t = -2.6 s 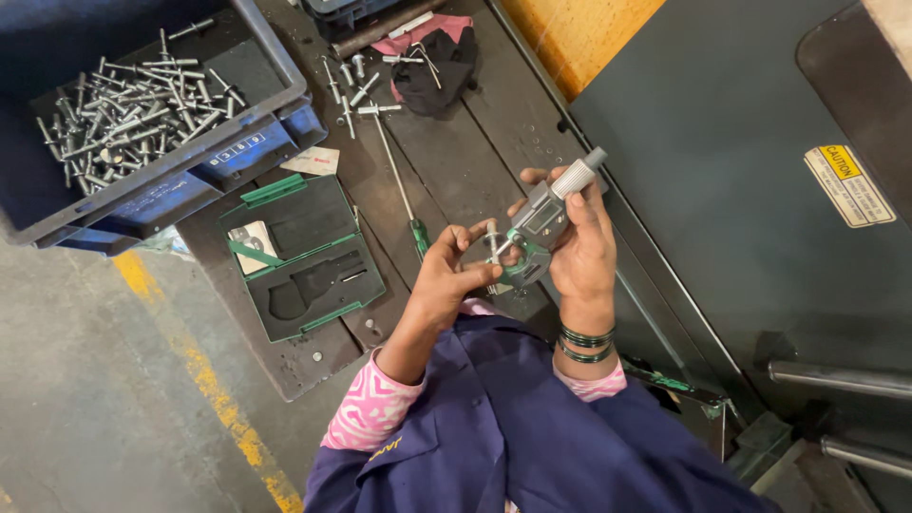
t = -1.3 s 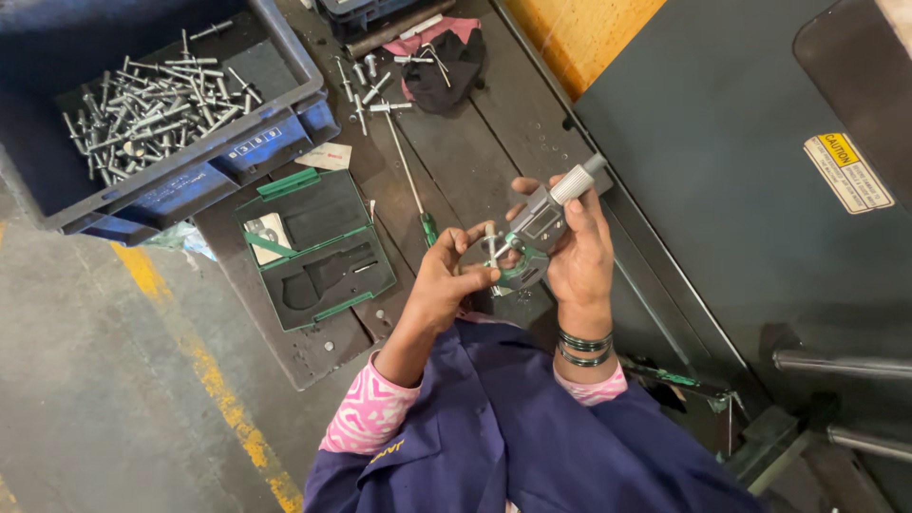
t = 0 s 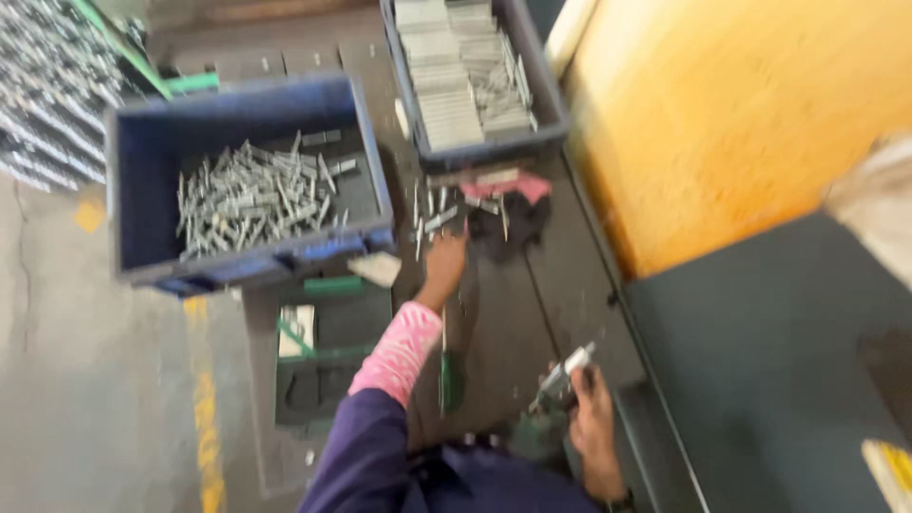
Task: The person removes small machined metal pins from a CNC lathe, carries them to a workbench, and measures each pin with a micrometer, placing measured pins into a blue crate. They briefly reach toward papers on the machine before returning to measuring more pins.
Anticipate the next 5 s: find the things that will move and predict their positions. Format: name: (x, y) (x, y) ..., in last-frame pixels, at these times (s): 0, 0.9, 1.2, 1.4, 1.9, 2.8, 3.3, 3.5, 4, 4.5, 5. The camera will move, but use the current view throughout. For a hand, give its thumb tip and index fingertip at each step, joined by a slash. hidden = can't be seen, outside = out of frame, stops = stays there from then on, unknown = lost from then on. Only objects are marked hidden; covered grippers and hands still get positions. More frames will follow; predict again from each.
green and grey digital micrometer: (559, 378) (534, 418) (558, 427) (601, 391) (640, 386) (589, 394) (619, 406) (625, 400) (616, 393) (633, 402) (625, 421)
small flanged metal pin: hidden (474, 430) (478, 422) (484, 384) (499, 382) (531, 413) (550, 409) (554, 405) (550, 397) (528, 381) (542, 405)
left hand: (461, 237)/(468, 227) (461, 398)/(487, 400) (470, 405)/(492, 397) (468, 376)/(484, 364) (499, 398)/(507, 371) (533, 420)/(538, 405) (544, 416)/(551, 400) (548, 413)/(557, 398) (542, 406)/(551, 390) (533, 404)/(537, 383) (539, 439)/(541, 395)
right hand: (578, 365)/(570, 355) (564, 394)/(554, 382) (601, 413)/(595, 390) (653, 391)/(637, 355) (705, 389)/(681, 349) (634, 383)/(618, 348) (681, 414)/(659, 359) (678, 399)/(664, 361) (679, 402)/(657, 347) (694, 409)/(677, 368) (684, 431)/(667, 392)

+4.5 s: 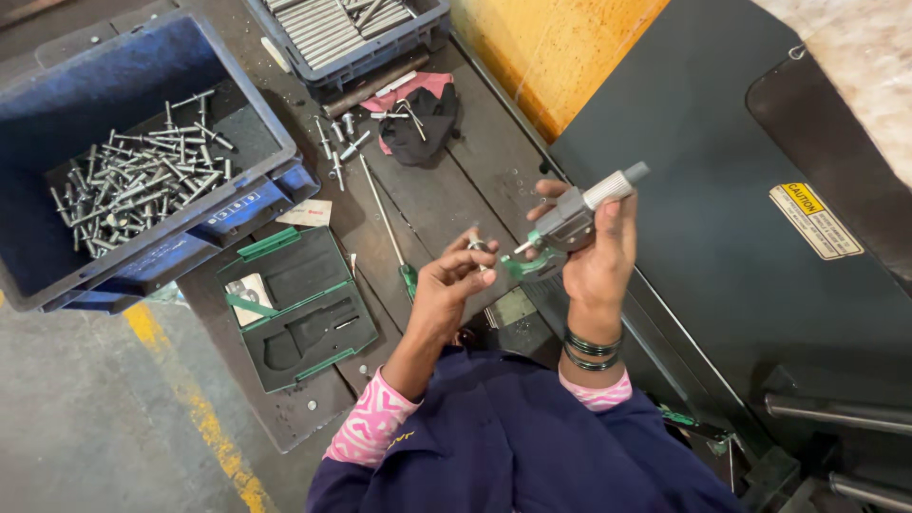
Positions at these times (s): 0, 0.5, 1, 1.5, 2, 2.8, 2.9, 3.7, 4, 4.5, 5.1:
green and grey digital micrometer: (566, 224) (560, 237) (559, 254) (551, 257) (546, 252) (549, 243) stops
small flanged metal pin: (477, 252) (490, 259) (490, 260) (495, 262) (496, 259) stops
left hand: (491, 276)/(489, 257) (502, 296)/(492, 258) (507, 302)/(493, 261) (507, 302)/(495, 259) (510, 298)/(505, 256) (515, 294)/(508, 254) (515, 293)/(508, 251) (512, 287)/(500, 235) (514, 290)/(501, 238) (512, 293)/(498, 258) (512, 292)/(499, 260)
right hand: (614, 204)/(594, 180) (606, 220)/(588, 199) (601, 250)/(589, 213) (589, 250)/(578, 207) (583, 243)/(575, 197) (598, 220)/(565, 197) (599, 220)/(564, 197) (593, 215)/(569, 187) (588, 212)/(567, 188) stops

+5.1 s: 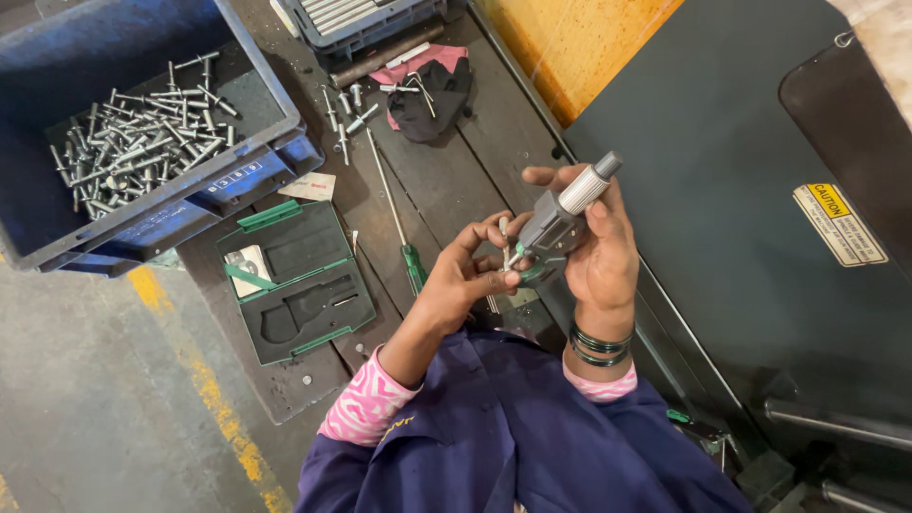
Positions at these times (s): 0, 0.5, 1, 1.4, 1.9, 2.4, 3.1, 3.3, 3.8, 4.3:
right hand: (600, 203)/(570, 173) (600, 205)/(571, 177) (595, 216)/(572, 187) (604, 222)/(580, 192) (603, 221)/(576, 195) (594, 217)/(570, 194) (590, 216)/(569, 195) (590, 217)/(570, 195) (578, 210)/(562, 193) (580, 214)/(567, 197)

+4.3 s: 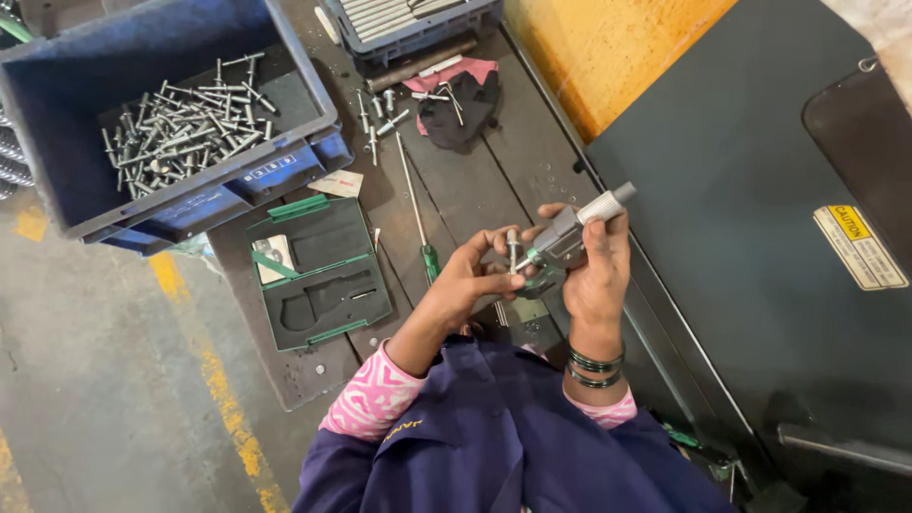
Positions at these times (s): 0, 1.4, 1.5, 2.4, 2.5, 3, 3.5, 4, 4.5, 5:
small flanged metal pin: (513, 251) (519, 268) (519, 268) (521, 269) (520, 268) (518, 267) (516, 266) stops
left hand: (519, 282)/(503, 251) (522, 306)/(509, 270) (524, 304)/(508, 268) (526, 305)/(507, 271) (527, 304)/(507, 271) (525, 302)/(505, 269) (521, 301)/(502, 270) (520, 300)/(498, 269) (520, 301)/(501, 267) (520, 300)/(505, 263)
right hand: (600, 221)/(588, 206) (614, 228)/(590, 204) (613, 227)/(594, 205) (614, 232)/(601, 200) (616, 231)/(601, 200) (612, 230)/(591, 196) (612, 224)/(588, 194) (607, 229)/(592, 198) (611, 227)/(587, 204) (610, 237)/(594, 198)

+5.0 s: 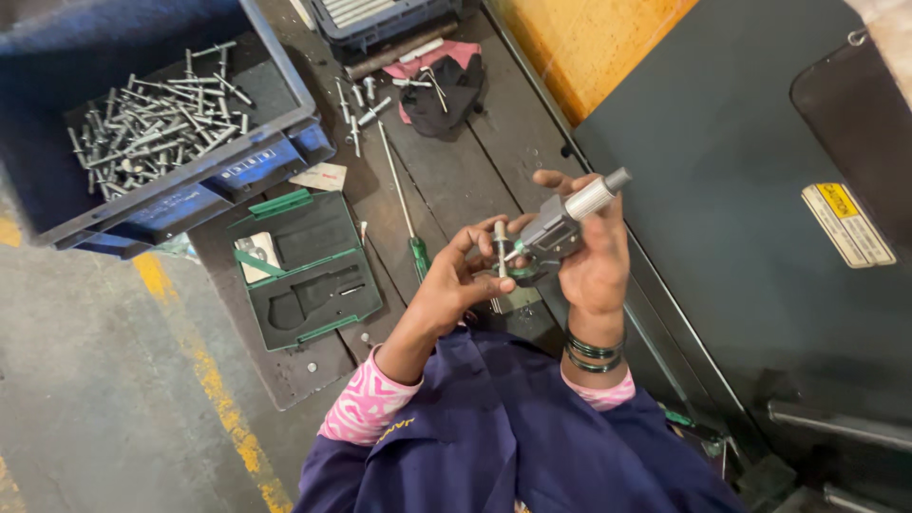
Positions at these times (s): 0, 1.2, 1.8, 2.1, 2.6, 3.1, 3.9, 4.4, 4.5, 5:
left hand: (509, 287)/(493, 251) (516, 281)/(496, 249) (516, 279)/(492, 248) (516, 277)/(496, 244) (518, 276)/(499, 242) (515, 280)/(509, 233) (510, 288)/(491, 254) (510, 291)/(490, 259) stops
right hand: (597, 220)/(579, 182) (606, 212)/(581, 172) (612, 209)/(582, 173) (609, 209)/(584, 174) (620, 209)/(587, 179) (618, 213)/(582, 170) (614, 231)/(581, 177) (611, 225)/(580, 189) (604, 220)/(577, 194) (605, 221)/(579, 198)

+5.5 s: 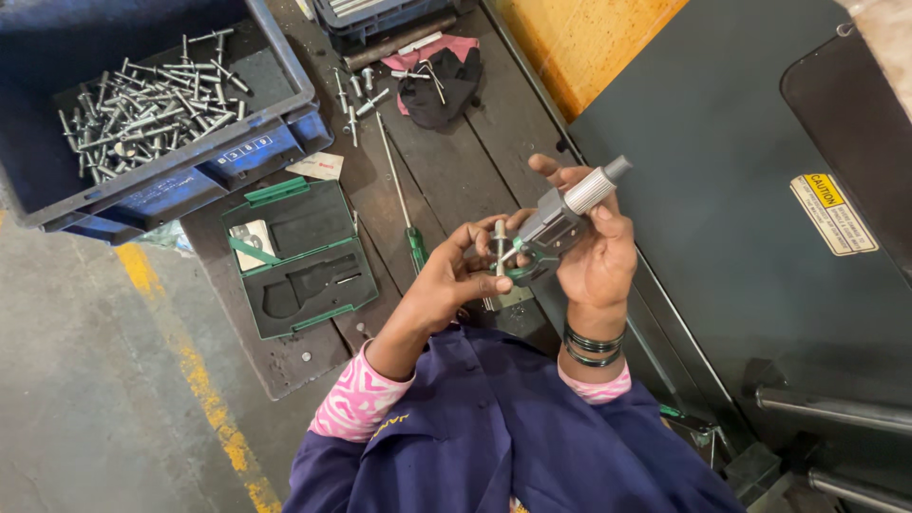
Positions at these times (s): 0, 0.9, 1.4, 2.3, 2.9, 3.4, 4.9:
green and grey digital micrometer: (551, 225) (533, 216) (537, 213) (537, 216) (529, 227) (500, 220) (459, 217)
small flanged metal pin: (500, 247) (490, 241) (493, 237) (495, 241) (494, 254) (418, 303) (231, 119)
left hand: (506, 286)/(491, 249) (493, 263)/(475, 241) (495, 254)/(477, 236) (499, 258)/(480, 239) (503, 274)/(484, 256) (429, 303)/(414, 284) (235, 110)/(194, 85)
right hand: (602, 207)/(567, 173) (572, 189)/(550, 160) (571, 189)/(557, 170) (572, 192)/(554, 174) (555, 199)/(539, 189) (498, 199)/(499, 180) (465, 201)/(472, 193)

